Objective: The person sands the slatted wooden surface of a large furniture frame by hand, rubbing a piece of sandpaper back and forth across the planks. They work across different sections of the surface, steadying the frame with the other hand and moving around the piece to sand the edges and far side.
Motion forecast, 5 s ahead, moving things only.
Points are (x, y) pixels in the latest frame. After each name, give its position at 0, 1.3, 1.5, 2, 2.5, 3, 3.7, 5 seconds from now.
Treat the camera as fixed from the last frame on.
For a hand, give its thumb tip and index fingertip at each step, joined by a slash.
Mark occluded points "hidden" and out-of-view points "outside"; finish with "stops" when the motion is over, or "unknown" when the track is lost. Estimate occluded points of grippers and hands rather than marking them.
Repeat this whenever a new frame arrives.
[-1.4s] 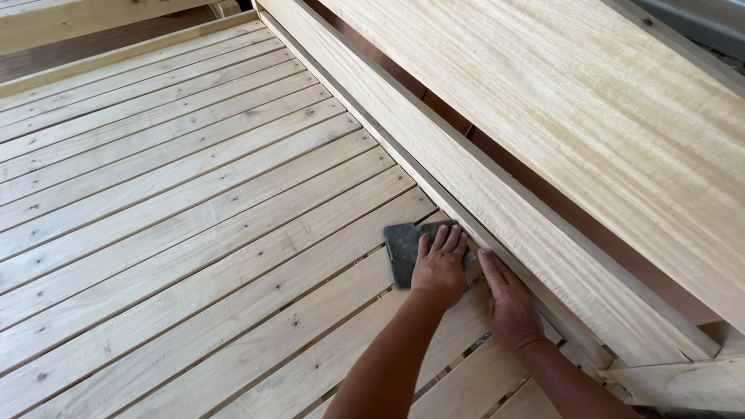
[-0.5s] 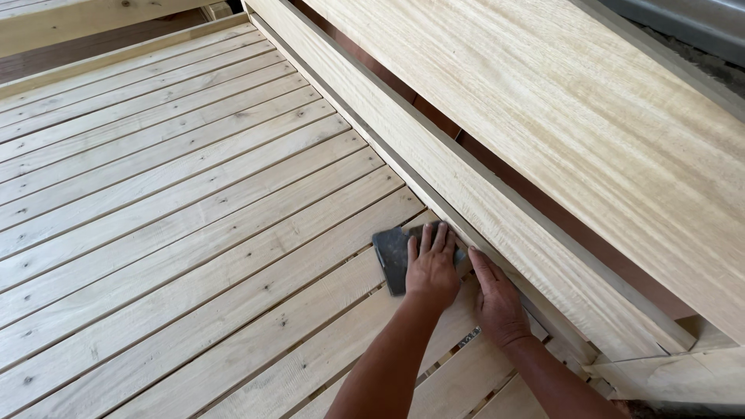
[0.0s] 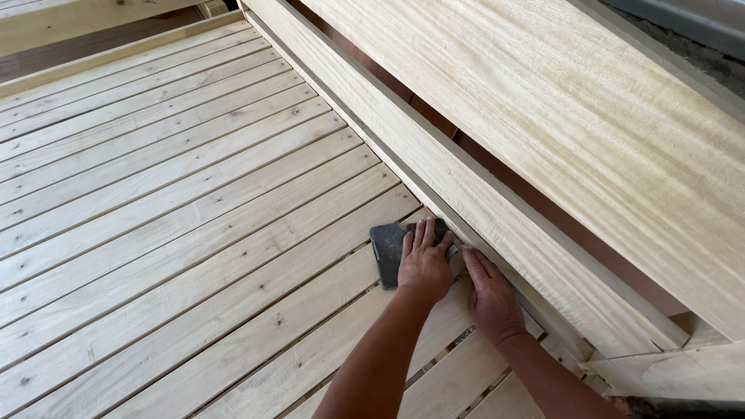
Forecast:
dark gray sandpaper sheet: (405, 249) (382, 277) (388, 250) (395, 241) (386, 237) (378, 238) (330, 280) (320, 354)
left hand: (439, 266)/(446, 239) (426, 275)/(430, 239) (426, 262)/(423, 230) (432, 256)/(431, 226) (425, 245)/(421, 217) (418, 243)/(415, 215) (366, 279)/(369, 246) (356, 340)/(349, 308)
right hand: (479, 283)/(466, 245) (477, 285)/(464, 247) (474, 282)/(463, 246) (476, 283)/(461, 250) (478, 286)/(461, 255) (477, 284)/(460, 260) (476, 277)/(460, 257) (445, 272)/(436, 252)

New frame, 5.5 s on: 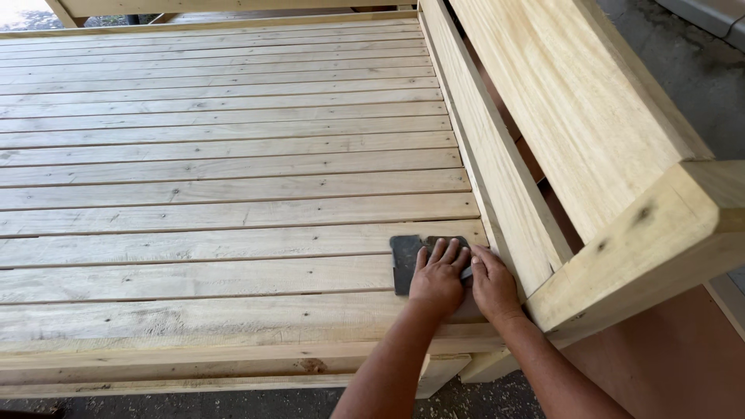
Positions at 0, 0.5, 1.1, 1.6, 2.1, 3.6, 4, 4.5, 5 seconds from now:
dark gray sandpaper sheet: (423, 261) (241, 230) (353, 201) (345, 204) (402, 208) (354, 219) (277, 231) (363, 258) (309, 260)
left hand: (459, 273)/(463, 245) (274, 206)/(265, 193) (370, 223)/(378, 218) (361, 224)/(372, 222) (422, 226)/(432, 226) (377, 236)/(380, 218) (300, 244)/(303, 226) (382, 275)/(392, 255) (339, 266)/(340, 244)
right hand: (473, 256)/(473, 245) (472, 254)/(475, 243) (452, 242)/(461, 230) (451, 245)/(463, 228) (453, 251)/(459, 231) (462, 246)/(469, 224) (467, 243)/(470, 224) (452, 234)/(462, 215) (438, 242)/(447, 216)

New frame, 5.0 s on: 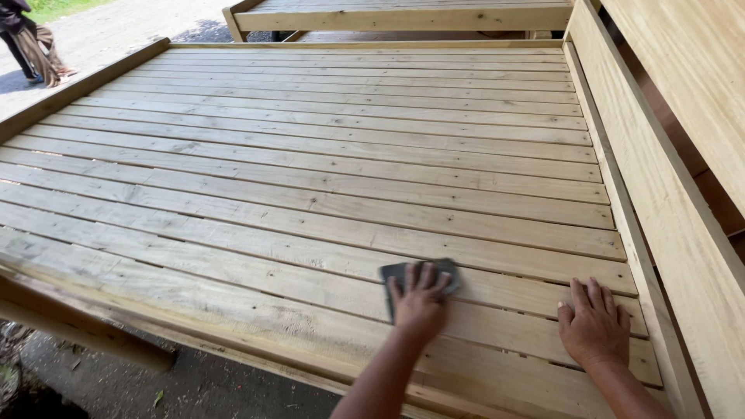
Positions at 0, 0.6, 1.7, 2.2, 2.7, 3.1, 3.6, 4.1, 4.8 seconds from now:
dark gray sandpaper sheet: (416, 285) (377, 290) (360, 324) (459, 345) (510, 358) (418, 335) (488, 353) (501, 363) (487, 362)
left hand: (446, 300)/(449, 277) (400, 295)/(406, 272) (378, 341)/(382, 338) (477, 365)/(483, 345) (525, 387)/(533, 363) (446, 358)/(451, 336) (517, 386)/(528, 361) (506, 395)/(535, 375) (515, 373)/(526, 359)
right hand: (561, 299)/(576, 272) (567, 296)/(582, 273) (595, 325)/(600, 320) (590, 339)/(594, 321) (574, 336)/(575, 321) (671, 339)/(606, 311) (710, 348)/(615, 301) (706, 345)/(600, 299) (697, 333)/(599, 296)

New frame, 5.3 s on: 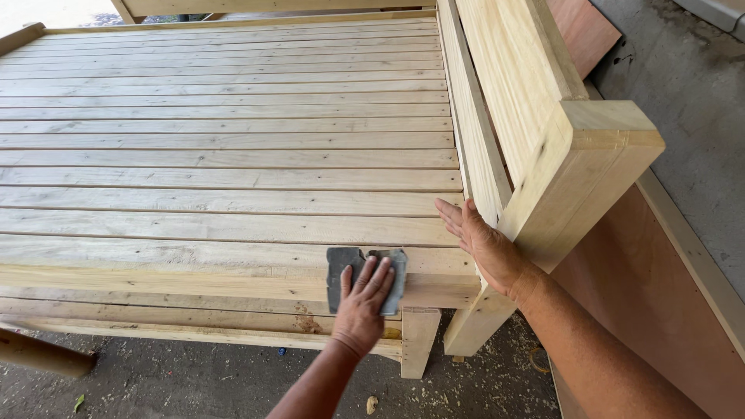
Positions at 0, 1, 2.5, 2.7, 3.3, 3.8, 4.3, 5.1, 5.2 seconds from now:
dark gray sandpaper sheet: (364, 276) (328, 279) (318, 272) (230, 271) (210, 270) (244, 268) (231, 272) (242, 273) (285, 272)
left hand: (376, 295)/(395, 263) (346, 294)/(366, 265) (328, 291)/(347, 270) (254, 276)/(268, 259) (234, 275)/(248, 259) (266, 276)/(278, 263) (263, 271)/(271, 261) (263, 277)/(280, 264) (304, 279)/(315, 266)
right hand: (477, 201)/(437, 200) (474, 199)/(439, 202) (359, 236)/(358, 236) (361, 238)/(368, 233) (361, 231)/(369, 226) (354, 239)/(361, 232) (346, 243)/(350, 233) (346, 242)/(353, 232) (334, 245)/(344, 235)

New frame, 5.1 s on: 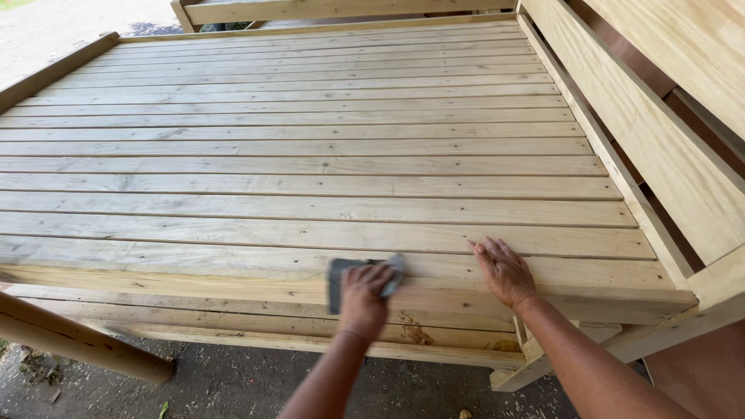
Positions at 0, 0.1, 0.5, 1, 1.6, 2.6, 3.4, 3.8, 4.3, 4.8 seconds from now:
dark gray sandpaper sheet: (362, 280) (406, 280) (292, 280) (272, 279) (249, 283) (199, 279) (289, 280) (210, 279) (157, 277) (111, 274)
left hand: (386, 285)/(399, 271) (429, 287)/(438, 273) (317, 279)/(327, 263) (299, 280)/(309, 263) (274, 287)/(288, 267) (228, 274)/(233, 258) (307, 289)/(318, 272) (232, 279)/(240, 259) (185, 274)/(192, 255) (144, 263)/(150, 250)
right hand: (472, 249)/(465, 239) (459, 252)/(456, 242) (454, 254)/(467, 232) (435, 263)/(443, 239) (411, 271)/(413, 242) (376, 268)/(383, 241) (333, 259)/(342, 231) (330, 260)/(346, 235) (298, 261)/(317, 236) (280, 262)/(296, 236)

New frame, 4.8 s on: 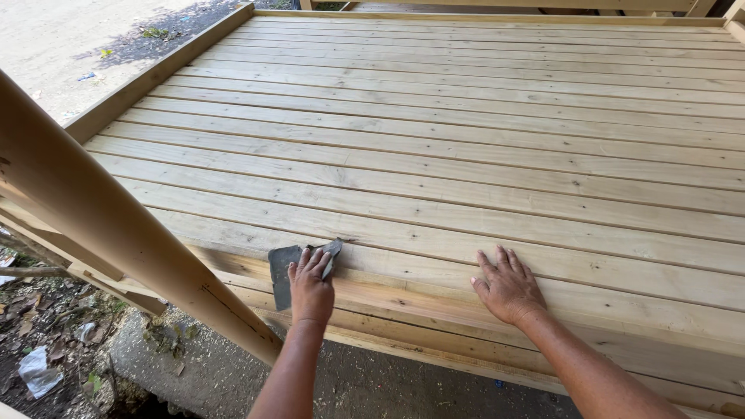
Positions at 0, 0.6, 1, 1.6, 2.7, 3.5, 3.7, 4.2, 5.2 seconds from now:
dark gray sandpaper sheet: (300, 269) (345, 279) (337, 276) (331, 275) (256, 253) (276, 272) (259, 276) (273, 294) (265, 297)
left hand: (334, 262)/(334, 247) (362, 280)/(371, 273) (363, 275)/(366, 267) (359, 270)/(362, 266) (265, 255)/(244, 242) (287, 270)/(260, 270) (272, 279)/(283, 276) (276, 293)/(288, 288) (257, 284)/(246, 284)
right hand: (472, 277)/(482, 248) (474, 270)/(479, 248) (477, 267)/(477, 248) (479, 268)/(471, 250) (462, 273)/(466, 256) (416, 273)/(422, 254) (374, 286)/(373, 263) (354, 286)/(353, 263) (351, 286)/(351, 265)

